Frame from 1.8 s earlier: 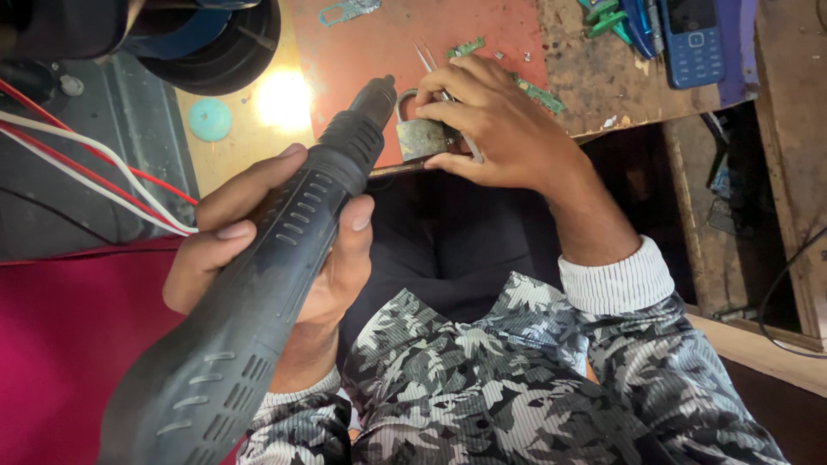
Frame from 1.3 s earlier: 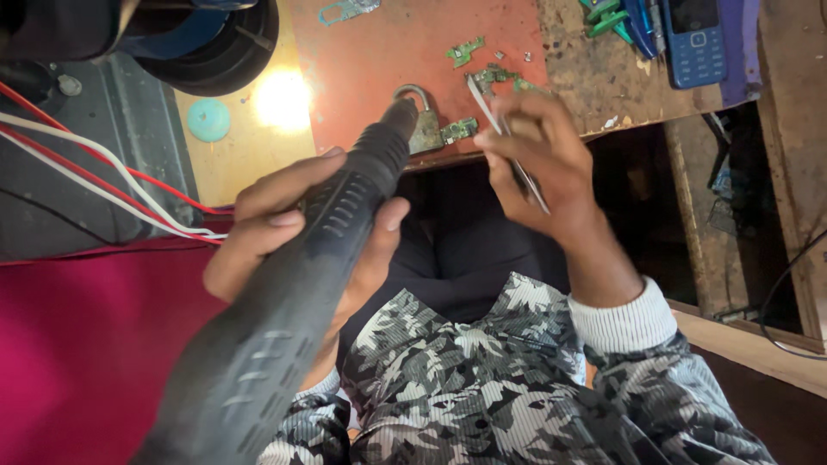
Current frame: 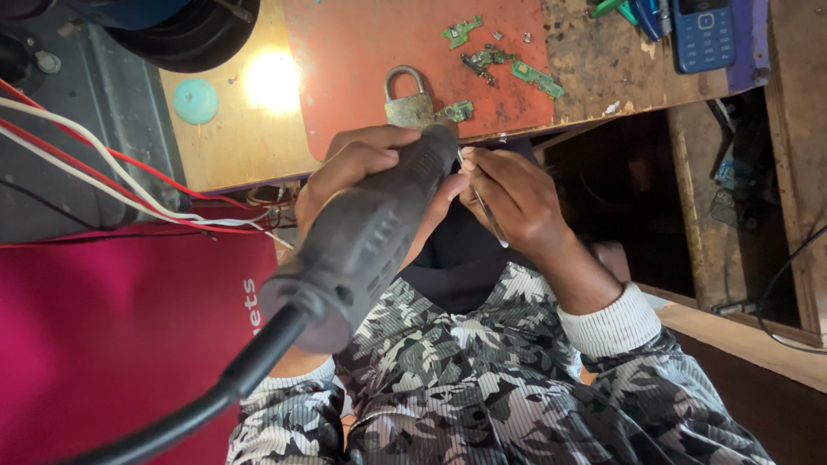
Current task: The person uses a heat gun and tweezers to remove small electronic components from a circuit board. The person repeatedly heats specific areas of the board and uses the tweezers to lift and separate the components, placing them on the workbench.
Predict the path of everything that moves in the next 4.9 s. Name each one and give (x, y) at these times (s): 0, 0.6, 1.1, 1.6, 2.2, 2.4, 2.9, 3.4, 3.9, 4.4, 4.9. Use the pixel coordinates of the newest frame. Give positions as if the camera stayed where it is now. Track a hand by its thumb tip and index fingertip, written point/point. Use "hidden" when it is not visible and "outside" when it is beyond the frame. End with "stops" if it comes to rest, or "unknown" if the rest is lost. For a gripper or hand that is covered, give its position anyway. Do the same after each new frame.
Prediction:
black heat gun: (368, 232) (386, 212) (389, 209) stops
left hand: (463, 183)/(386, 150) (469, 173)/(398, 140) (470, 169)/(401, 137) (471, 167)/(398, 133) (469, 166)/(397, 133) (472, 166)/(400, 135) (471, 167)/(403, 135) (472, 166)/(402, 136) (473, 165)/(403, 135) (466, 163)/(396, 138) (466, 167)/(395, 141)

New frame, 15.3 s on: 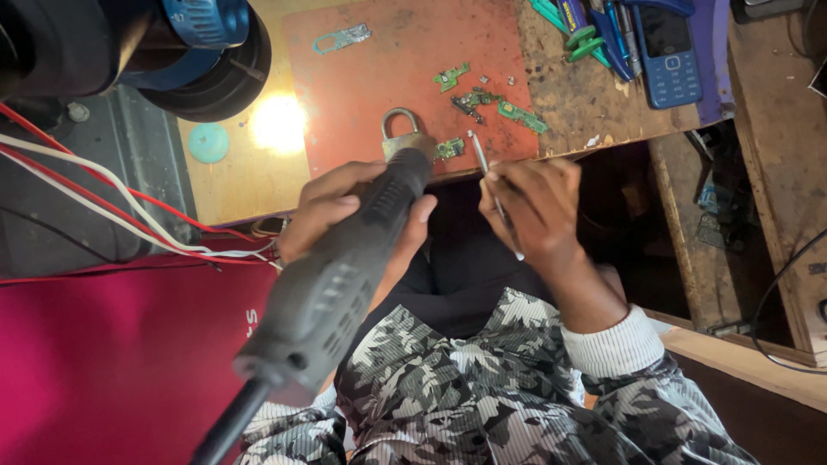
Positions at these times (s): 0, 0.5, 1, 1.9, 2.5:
black heat gun: (342, 265) (301, 289) (278, 298) (269, 304) (270, 294)
metal tweezers: (496, 196) (514, 186) (515, 197) (507, 205) (511, 211)
tiny silver electronic component: (470, 133) (491, 122) stops
left hand: (433, 211)/(346, 197) (405, 219)/(296, 219) (385, 220)/(270, 233) (378, 227)/(258, 240) (376, 231)/(249, 245)
right hand: (484, 183)/(492, 177) (500, 171)/(509, 161) (496, 180)/(511, 172) (496, 191)/(498, 180) (498, 195)/(497, 182)

